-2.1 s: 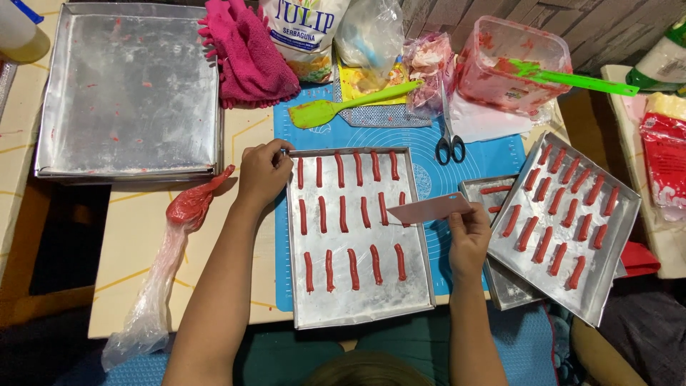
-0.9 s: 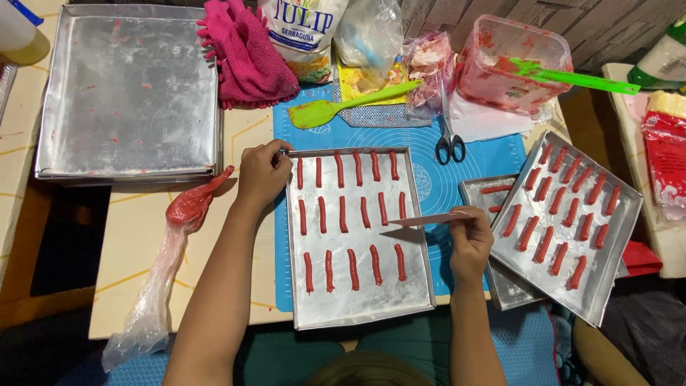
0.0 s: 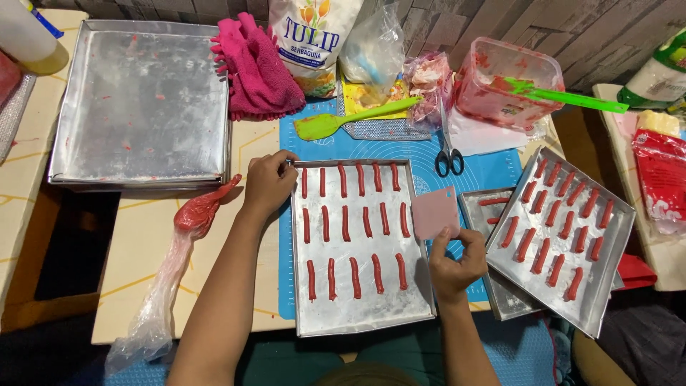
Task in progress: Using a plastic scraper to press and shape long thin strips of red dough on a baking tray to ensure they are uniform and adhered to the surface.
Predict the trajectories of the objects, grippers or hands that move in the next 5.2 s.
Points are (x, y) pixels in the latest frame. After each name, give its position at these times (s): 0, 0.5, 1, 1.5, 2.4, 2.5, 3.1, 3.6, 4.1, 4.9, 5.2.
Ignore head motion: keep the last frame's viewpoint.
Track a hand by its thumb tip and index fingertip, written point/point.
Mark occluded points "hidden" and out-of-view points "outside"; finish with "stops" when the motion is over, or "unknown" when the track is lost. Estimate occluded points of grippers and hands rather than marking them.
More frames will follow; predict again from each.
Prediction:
pink plastic dough scraper: (435, 213) (427, 208) (429, 210) (426, 203) (426, 216) (425, 215) (435, 213) (438, 212) (419, 214) (430, 211) (431, 177)
right hand: (450, 226)/(451, 232) (444, 220)/(444, 225) (444, 222)/(444, 229) (428, 208)/(445, 201) (429, 220)/(435, 215) (428, 220)/(433, 215) (438, 216)/(447, 210) (445, 216)/(455, 205) (426, 220)/(435, 204) (443, 220)/(455, 202) (438, 181)/(452, 165)

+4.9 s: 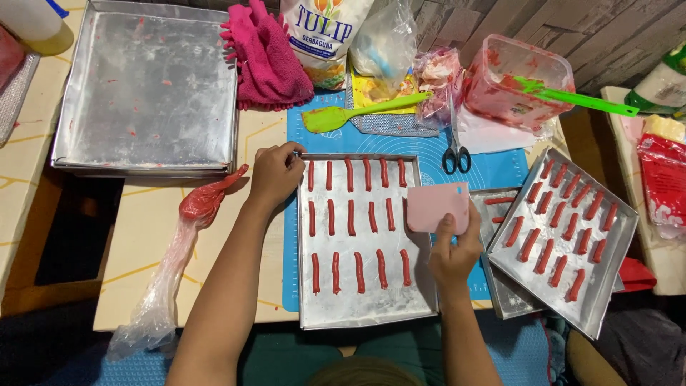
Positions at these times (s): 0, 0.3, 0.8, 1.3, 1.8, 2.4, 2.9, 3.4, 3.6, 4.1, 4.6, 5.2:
pink plastic dough scraper: (437, 208) (439, 174) (419, 169) (425, 164) (431, 164) (435, 166) (430, 165) (410, 169) (408, 167) (416, 163) (400, 166) (402, 166)
right hand: (450, 218)/(463, 200) (447, 178)/(461, 163) (423, 172)/(431, 154) (430, 167)/(440, 149) (435, 170)/(445, 150) (440, 171)/(454, 150) (436, 168)/(448, 149) (417, 171)/(429, 148) (413, 172)/(424, 148) (424, 169)/(438, 145) (407, 170)/(422, 144) (413, 170)/(427, 144)

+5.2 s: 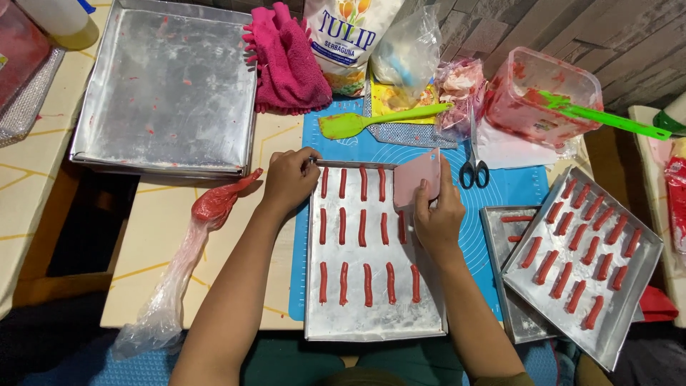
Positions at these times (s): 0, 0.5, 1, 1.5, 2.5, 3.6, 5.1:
pink plastic dough scraper: (417, 179) (405, 179) (403, 177) (413, 178) (458, 218) (411, 223) (397, 228)
right hand: (428, 184)/(445, 159) (411, 186)/(428, 158) (403, 189)/(421, 162) (414, 184)/(414, 187) (475, 223)/(488, 202) (418, 228)/(432, 208) (409, 231)/(408, 195)

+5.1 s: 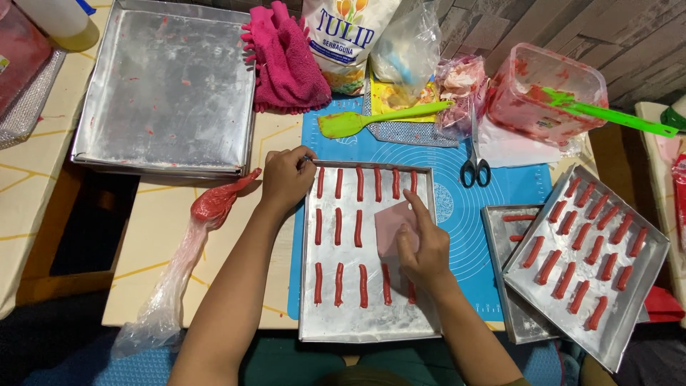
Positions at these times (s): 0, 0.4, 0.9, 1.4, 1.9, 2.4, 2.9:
pink plastic dough scraper: (396, 227) (411, 224) (420, 223) (415, 220) (422, 215) (389, 187) (381, 184)
right hand: (408, 230)/(407, 194) (428, 225)/(438, 186) (435, 226)/(442, 190) (429, 221)/(436, 182) (438, 218)/(454, 180) (401, 186)/(403, 145) (390, 178)/(390, 141)

